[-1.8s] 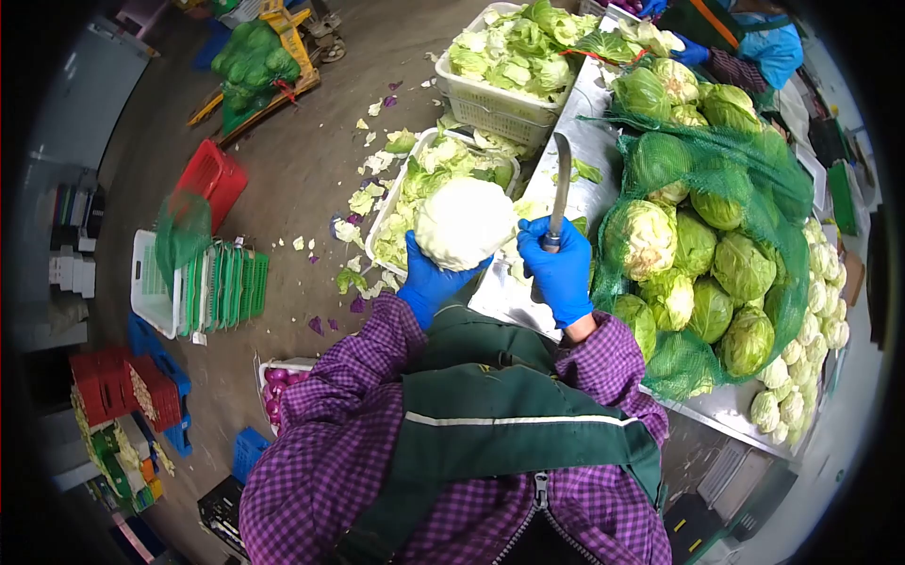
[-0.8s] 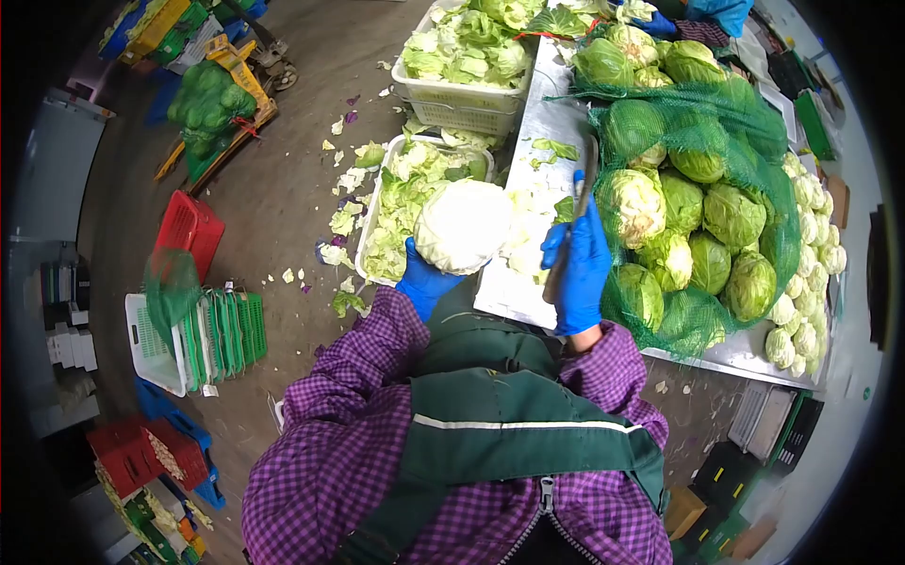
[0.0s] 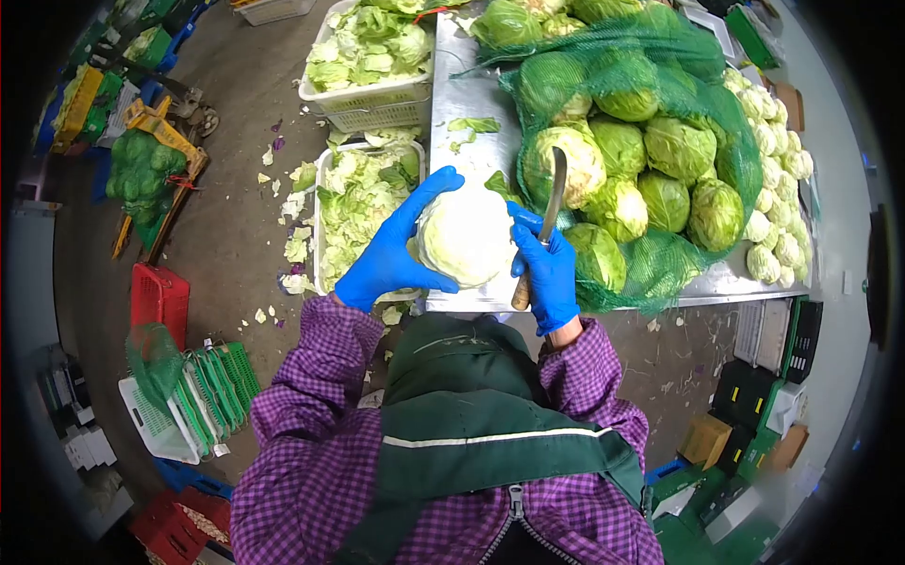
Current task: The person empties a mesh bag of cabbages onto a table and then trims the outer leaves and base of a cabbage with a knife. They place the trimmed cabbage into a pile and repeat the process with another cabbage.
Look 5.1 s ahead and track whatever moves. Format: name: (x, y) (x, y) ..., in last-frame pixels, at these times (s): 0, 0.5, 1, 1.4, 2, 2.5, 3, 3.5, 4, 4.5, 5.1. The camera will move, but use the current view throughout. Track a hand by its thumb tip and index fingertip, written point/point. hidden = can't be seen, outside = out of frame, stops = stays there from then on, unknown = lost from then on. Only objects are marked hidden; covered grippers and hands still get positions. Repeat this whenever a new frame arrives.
pale trimmed cabbage: (467, 236) (663, 269) (762, 320) (801, 249) (798, 229) hidden hidden hidden hidden hidden hidden
large leafy green cabbage: (595, 258) (595, 258) (595, 258) (595, 258) (595, 258) (600, 254) (570, 258) (493, 233) (450, 253) (452, 237) (450, 225)
curved knife: (546, 226) (645, 335) (732, 353) (790, 272) (770, 271) (742, 270) (607, 257) (629, 229) (513, 261) (518, 255) (499, 236)
left hand: (460, 295)/(451, 175) (703, 297)/(686, 225) (757, 339)/(760, 306) (739, 294)/(732, 286) (732, 286)/(728, 273) (621, 272)/(609, 234) (604, 264)/(569, 239) (417, 267)/(471, 227) (435, 262)/(386, 238) (450, 210)/(422, 195) (445, 186)/(419, 185)
right hand: (517, 231)/(512, 215) (687, 294)/(658, 275) (756, 341)/(748, 325) (804, 254)/(799, 257) (804, 239)/(802, 238) (733, 284)/(734, 260) (601, 261)/(585, 253) (605, 242)/(596, 204) (486, 250)/(482, 250) (515, 276)/(512, 240) (499, 249)/(501, 241)

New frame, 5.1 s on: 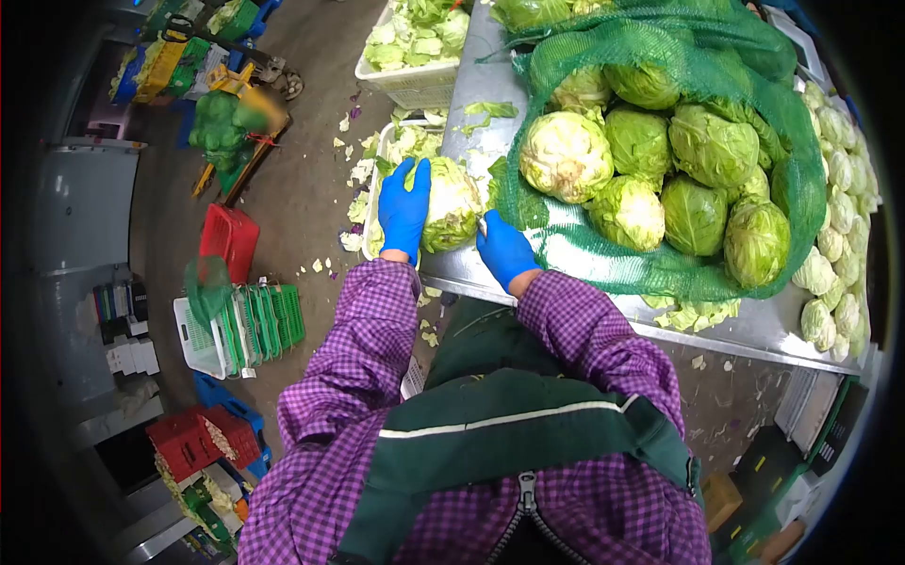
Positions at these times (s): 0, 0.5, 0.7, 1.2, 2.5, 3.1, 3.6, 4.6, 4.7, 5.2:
large leafy green cabbage: (438, 205) (435, 203) (434, 212) (402, 223) (418, 212) (405, 221) (422, 220) (424, 213) (427, 213) (420, 207)
curved knife: (482, 222) (474, 185) (421, 140) (434, 184) (423, 156) (420, 190) (460, 151) (471, 141) (468, 145) (422, 155)
left hand: (423, 167)/(409, 164) (415, 164)/(408, 161) (409, 185)/(399, 176) (386, 217)/(365, 213) (405, 209)/(387, 195) (394, 222)/(371, 206) (420, 234)/(387, 197) (425, 219)/(385, 204) (431, 220)/(386, 208) (416, 207)/(397, 187)
right hand: (478, 235)/(485, 227) (466, 202)/(478, 210) (413, 146)/(425, 162) (443, 201)/(445, 197) (435, 168)/(433, 149) (435, 206)/(413, 169) (459, 155)/(468, 146) (475, 156)/(484, 140) (475, 164)/(485, 146) (428, 168)/(428, 150)

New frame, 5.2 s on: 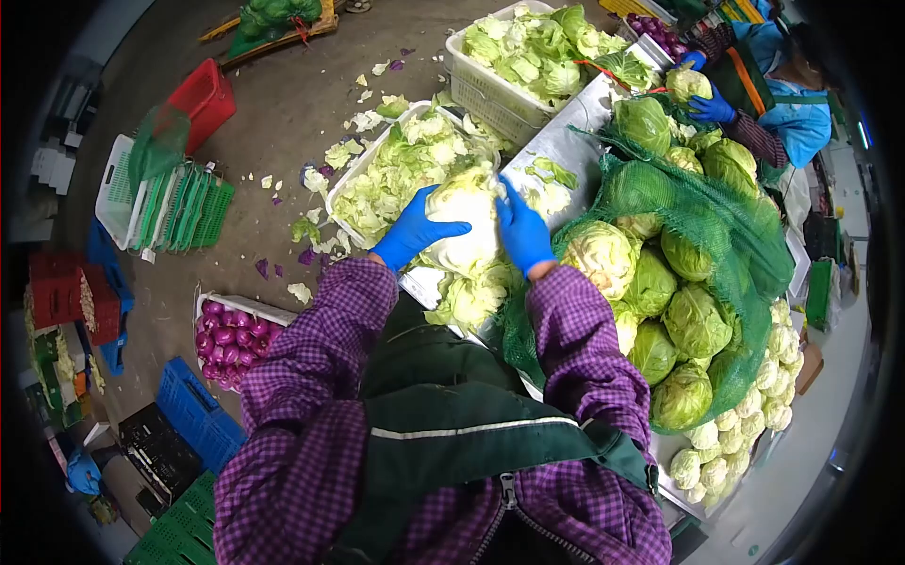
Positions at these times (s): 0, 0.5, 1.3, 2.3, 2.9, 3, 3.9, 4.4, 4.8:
large leafy green cabbage: (462, 226) (472, 225) (466, 230) (490, 230) (496, 226) (490, 228) (472, 250) (468, 262) (472, 254)
curved knife: (498, 184) (518, 199) (517, 220) (515, 217) (556, 203) (554, 227) (544, 212) (501, 203) (512, 207)
left hand: (466, 228)/(448, 190) (484, 251)/(427, 190) (450, 269)/(434, 187) (500, 255)/(480, 183) (491, 239)/(463, 175) (503, 249)/(460, 187) (456, 283)/(461, 205) (465, 291)/(467, 211) (475, 287)/(469, 205)
right hand: (498, 201)/(503, 182) (518, 221)/(523, 203) (513, 227)/(504, 225) (517, 240)/(531, 203) (549, 219)/(561, 213) (549, 244)/(556, 240) (532, 221)/(556, 218) (487, 225)/(504, 208) (494, 223)/(514, 206)

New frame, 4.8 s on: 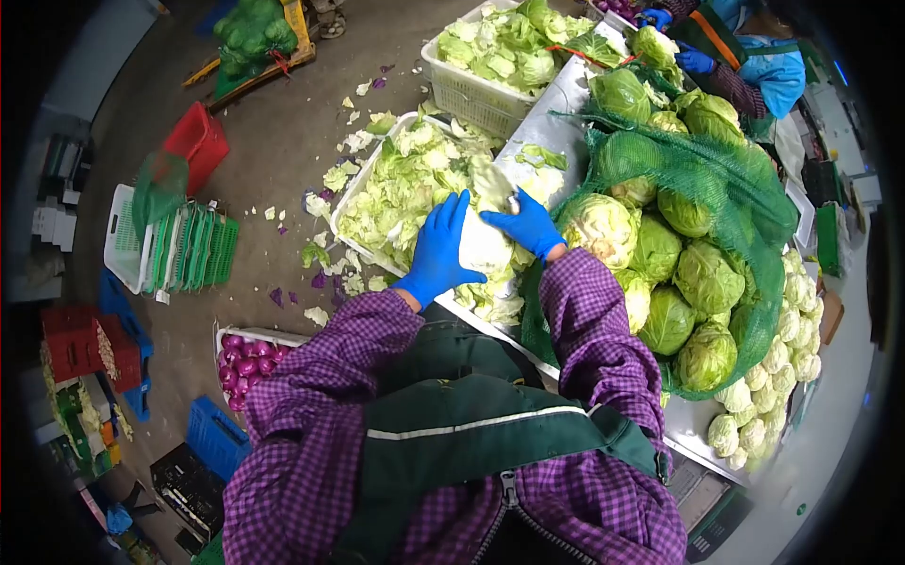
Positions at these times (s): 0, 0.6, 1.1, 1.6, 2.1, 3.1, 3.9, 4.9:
large leafy green cabbage: (474, 243) (475, 240) (460, 225) (400, 199) (320, 177) (316, 159) (338, 158) (349, 174)
curved knife: (506, 194) (515, 191) (520, 199) (482, 172) (370, 138) (349, 152) (381, 140) (418, 111)
left hand: (483, 276)/(464, 196) (472, 277)/(471, 202) (453, 261)/(446, 186) (391, 205)/(388, 177) (316, 184)/(302, 167) (287, 163)/(321, 152) (303, 160)/(338, 153) (346, 210)/(323, 144)
right hand: (491, 211)/(508, 193) (500, 212)/(511, 194) (483, 210)/(535, 179) (452, 192)/(463, 200) (364, 172)/(376, 139) (330, 188)/(354, 131) (362, 161)/(383, 115) (400, 142)/(407, 153)

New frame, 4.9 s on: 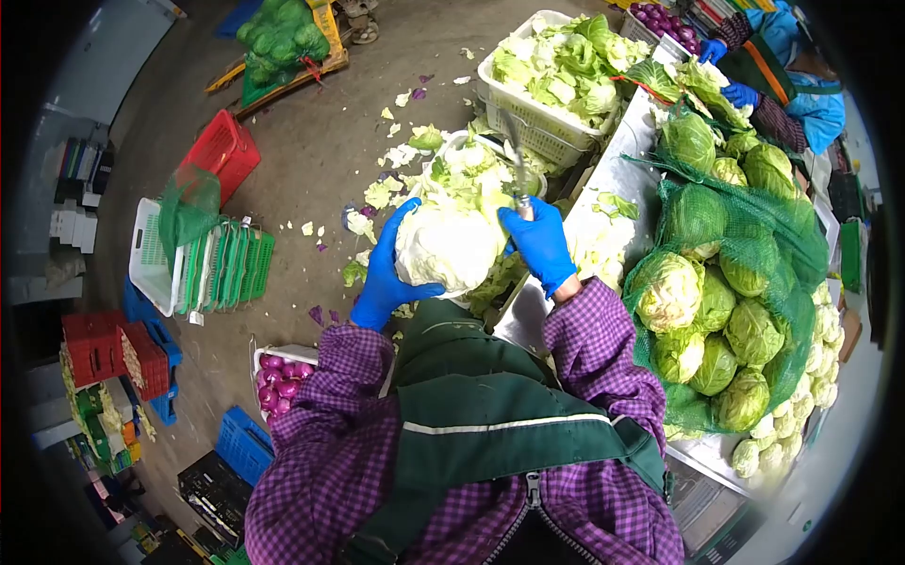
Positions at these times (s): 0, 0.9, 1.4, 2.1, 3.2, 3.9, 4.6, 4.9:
large leafy green cabbage: (447, 244) (444, 228) (436, 222) (444, 224) (445, 251) (456, 231) (581, 282) (585, 289)
curved knife: (519, 172) (554, 170) (516, 185) (514, 190) (549, 177) (532, 178) (584, 303) (584, 300)
left hand: (447, 287)/(411, 203) (399, 227)/(413, 204) (423, 231)/(400, 190) (439, 236)/(397, 185) (433, 276)/(409, 200) (430, 256)/(425, 216) (565, 317)/(578, 246) (562, 322)/(586, 257)
right hand: (501, 208)/(505, 219) (514, 199)/(515, 194) (487, 228)/(504, 185) (500, 237)/(505, 194) (520, 209)/(521, 211) (496, 211)/(491, 203) (581, 331)/(587, 321) (582, 327)/(586, 320)

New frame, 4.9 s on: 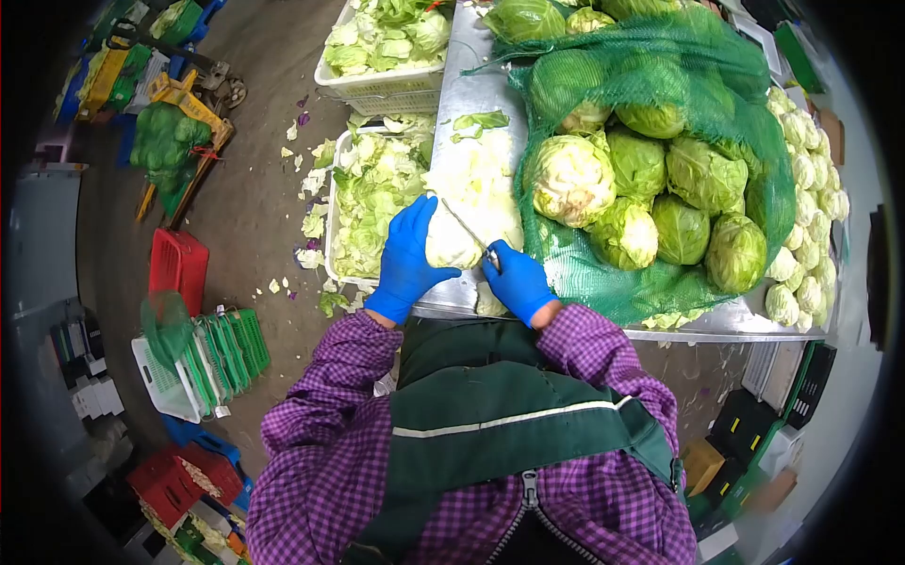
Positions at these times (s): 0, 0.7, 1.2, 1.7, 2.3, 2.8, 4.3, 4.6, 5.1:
large leafy green cabbage: (455, 229) (457, 239) (428, 246) (429, 238) (423, 257) (420, 261) (290, 273) (277, 279) (279, 244)
curved knife: (474, 236) (481, 213) (465, 199) (449, 224) (488, 154) (476, 154) (317, 213) (311, 159) (318, 178)
left hand: (455, 270)/(433, 199) (462, 274)/(445, 209) (444, 277)/(384, 219) (453, 265)/(404, 203) (436, 299)/(397, 234) (430, 295)/(396, 236) (281, 287)/(260, 252) (261, 304)/(250, 257) (245, 267)/(262, 234)
right hand: (483, 263)/(489, 254) (494, 233)/(498, 228) (458, 228)/(461, 217) (456, 240)/(460, 201) (479, 178)/(491, 161) (460, 189)/(471, 184) (305, 232)/(312, 220) (308, 202)/(322, 191) (306, 220)/(326, 195)

